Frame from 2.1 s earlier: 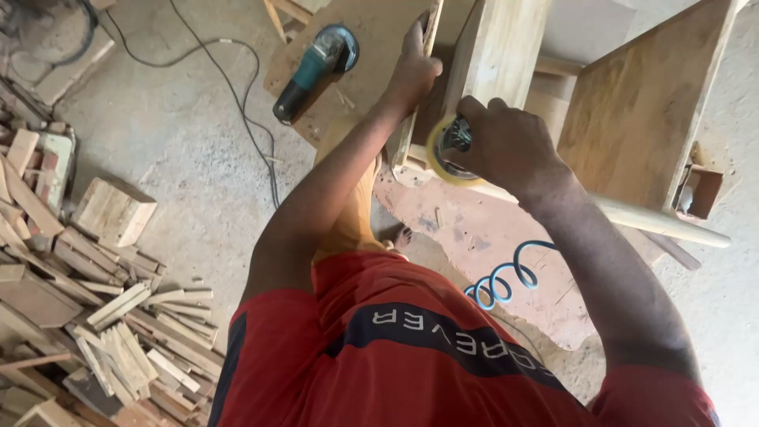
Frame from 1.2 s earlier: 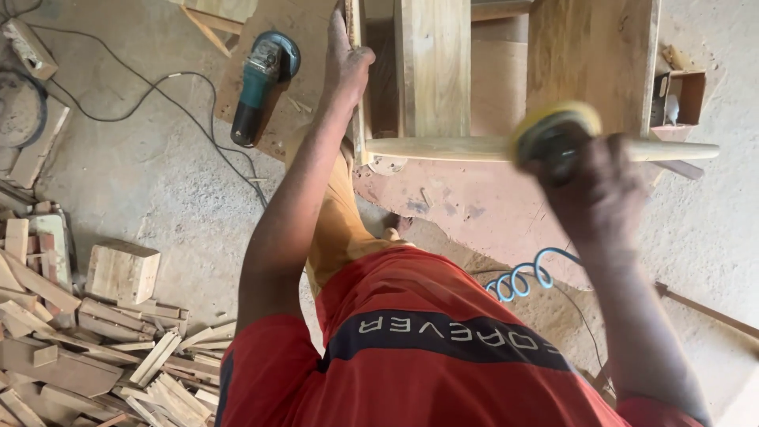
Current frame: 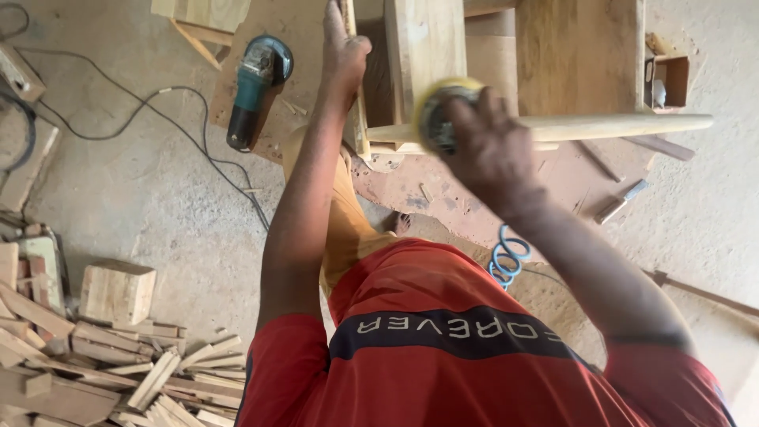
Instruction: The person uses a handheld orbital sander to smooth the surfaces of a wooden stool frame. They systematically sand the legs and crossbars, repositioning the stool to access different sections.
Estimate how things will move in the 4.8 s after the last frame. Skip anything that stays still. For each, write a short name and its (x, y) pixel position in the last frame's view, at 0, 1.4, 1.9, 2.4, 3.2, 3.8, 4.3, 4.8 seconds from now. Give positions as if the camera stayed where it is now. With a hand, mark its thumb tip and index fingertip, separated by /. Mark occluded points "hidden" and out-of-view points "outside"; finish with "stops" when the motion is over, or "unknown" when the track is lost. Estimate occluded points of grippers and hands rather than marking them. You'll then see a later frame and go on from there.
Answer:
orbital sander with yellow pad: (446, 117) (583, 162) (607, 168) (637, 163) (644, 112) (505, 74) (401, 2) outside
wooden stool frame: (498, 69) (467, 68) (466, 66) (465, 66) (461, 53) (478, 5) (486, 12) (482, 12)
left hand: (361, 47)/outside (345, 65)/(317, 11) (346, 70)/(324, 18) (347, 69)/(318, 18) (342, 78)/(309, 26) (362, 82)/(331, 37) (361, 97)/(334, 60) (362, 94)/(333, 56)
right hand: (432, 139)/(452, 98) (549, 168)/(607, 169) (605, 167)/(622, 172) (628, 162)/(663, 172) (619, 134)/(678, 100) (499, 100)/(513, 43) (396, 13)/outside (391, 6)/outside

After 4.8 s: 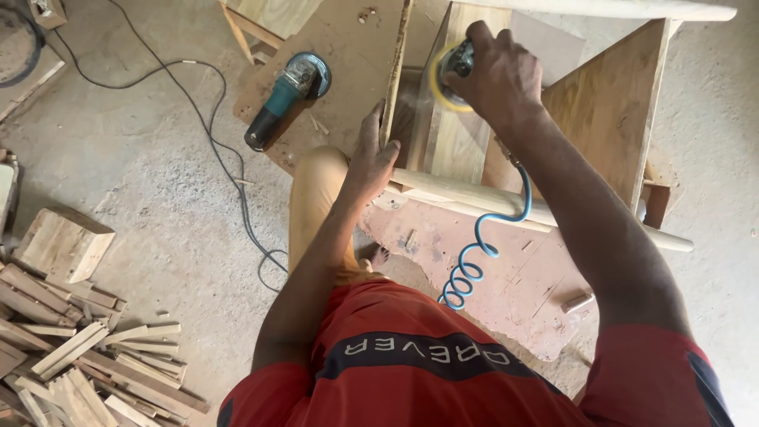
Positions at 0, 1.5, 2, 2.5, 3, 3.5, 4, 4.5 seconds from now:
orbital sander with yellow pad: (457, 74) (381, 106) (383, 133) (377, 109) (384, 124) (372, 139) (395, 63) (404, 6)
wooden stool frame: (524, 119) (523, 126) (519, 135) (523, 133) (526, 132) (525, 129) (529, 133) (528, 126)
left hand: (393, 145)/(380, 102) (395, 181)/(381, 146) (392, 185)/(387, 163) (393, 185)/(382, 151) (397, 193)/(396, 195) (394, 197)/(391, 179) (394, 203)/(386, 162) (397, 208)/(384, 164)
right hand: (447, 81)/(475, 38) (377, 117)/(393, 71) (381, 150)/(394, 106) (373, 122)/(392, 80) (379, 139)/(395, 99) (365, 147)/(387, 111) (389, 70)/(411, 28) (392, 11)/outside

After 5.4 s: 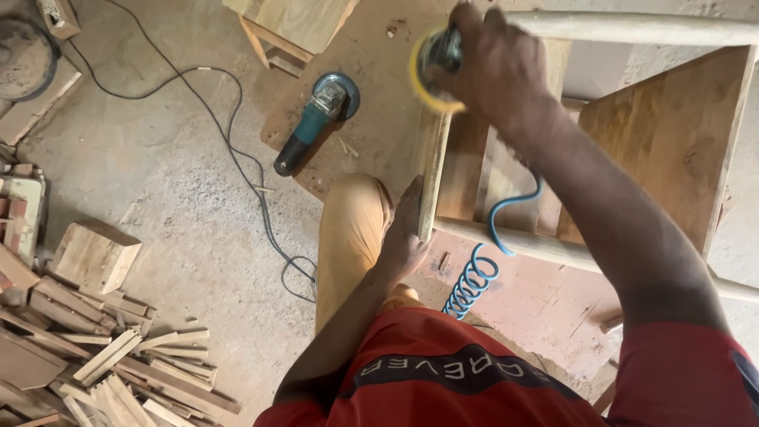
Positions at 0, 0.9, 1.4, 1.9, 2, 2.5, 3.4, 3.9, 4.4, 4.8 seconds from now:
orbital sander with yellow pad: (438, 65) (422, 110) (420, 148) (406, 191) (409, 185) (410, 190) (451, 78) (439, 14) (434, 98) outside
wooden stool frame: (575, 145) (571, 150) (567, 150) (560, 155) (560, 158) (561, 153) (580, 145) (582, 140) (582, 146) (583, 153)
left hand: (430, 222)/(419, 185) (429, 222)/(420, 184) (430, 227)/(424, 191) (427, 228)/(425, 214) (425, 228)/(423, 214) (424, 231)/(421, 212) (433, 227)/(423, 185) stops
right hand: (431, 77)/(458, 29) (412, 128)/(436, 87) (410, 171)/(429, 130) (402, 196)/(412, 163) (403, 193)/(412, 159) (403, 206)/(406, 162) (446, 89)/(473, 41) (429, 17)/outside (434, 108)/(452, 60) outside

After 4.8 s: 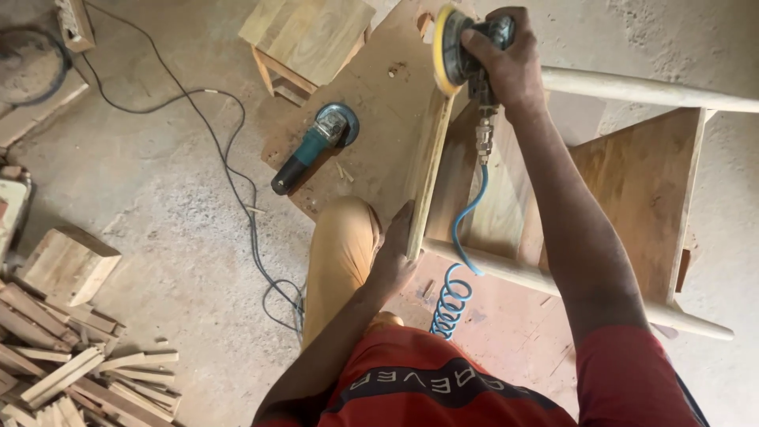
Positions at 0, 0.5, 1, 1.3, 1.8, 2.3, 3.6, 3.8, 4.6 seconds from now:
orbital sander with yellow pad: (468, 50) (467, 115) (457, 95) (444, 63) (433, 111) (425, 109) (420, 135) (441, 78) (390, 218)
left hand: (419, 242)/(411, 206) (422, 240)/(414, 209) (419, 243)/(411, 209) (420, 244)/(412, 208) (419, 245)/(410, 209) (417, 250)/(407, 210) (412, 252)/(409, 210) (411, 253)/(408, 210) (403, 255)/(405, 238)
right hand: (466, 40)/(492, 22) (467, 105)/(489, 95) (456, 88)/(488, 63) (435, 61)/(465, 23) (425, 121)/(450, 85) (418, 120)/(440, 81) (411, 141)/(435, 108) (438, 75)/(471, 47) (386, 229)/(407, 192)

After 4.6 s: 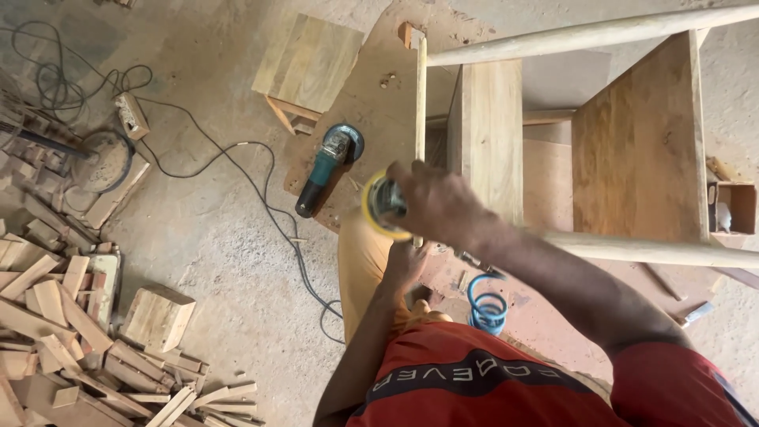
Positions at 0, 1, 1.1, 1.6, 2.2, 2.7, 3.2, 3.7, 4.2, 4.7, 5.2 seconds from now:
orbital sander with yellow pad: (387, 203) (478, 114) (472, 121) (525, 181) (683, 221) (515, 206) (675, 216) (620, 220) (673, 230) (660, 251) (679, 174)
wooden stool frame: (555, 148) (556, 144) (552, 139) (546, 136) (532, 147) (528, 144) (520, 133) (546, 132) (550, 143) (517, 150) (524, 156)
left hand: (428, 244)/(426, 227) (433, 208)/(406, 172) (433, 198)/(407, 163) (415, 179)/(401, 149) (413, 181)/(396, 156) (403, 174)/(392, 147) (409, 173)/(388, 148) (422, 177)/(403, 153) (428, 193)/(412, 159) (514, 264)/(538, 226) (523, 279)/(530, 234)
right hand: (385, 214)/(397, 175) (467, 122)/(498, 90) (463, 129)/(492, 96) (510, 187)/(531, 152) (654, 225)/(717, 200) (497, 222)/(520, 192) (645, 230)/(702, 204) (601, 237)/(651, 208) (642, 249)/(706, 232) (650, 259)/(696, 245) (668, 186)/(693, 152)

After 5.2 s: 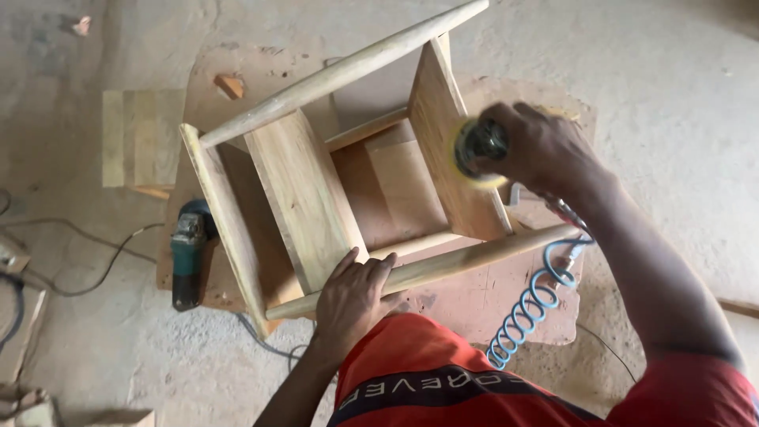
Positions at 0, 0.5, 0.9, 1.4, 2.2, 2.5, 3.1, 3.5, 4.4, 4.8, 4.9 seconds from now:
orbital sander with yellow pad: (483, 148) (475, 106) (502, 181) (464, 97) (475, 177) (446, 78) (511, 195) (477, 94) (455, 101) (492, 188) (487, 189)
wooden stool frame: (353, 184) (364, 175) (360, 176) (362, 179) (355, 177) (359, 177) (364, 180) (379, 187) (362, 175) (357, 191) (356, 191)
right hand: (478, 164)/(486, 123) (472, 112)/(486, 75) (503, 187)/(497, 161) (471, 114)/(461, 77) (480, 179)/(467, 153) (448, 94)/(447, 48) (525, 208)/(517, 173) (484, 109)/(480, 69) (457, 111)/(461, 70) (493, 198)/(494, 166) (488, 199)/(494, 165)

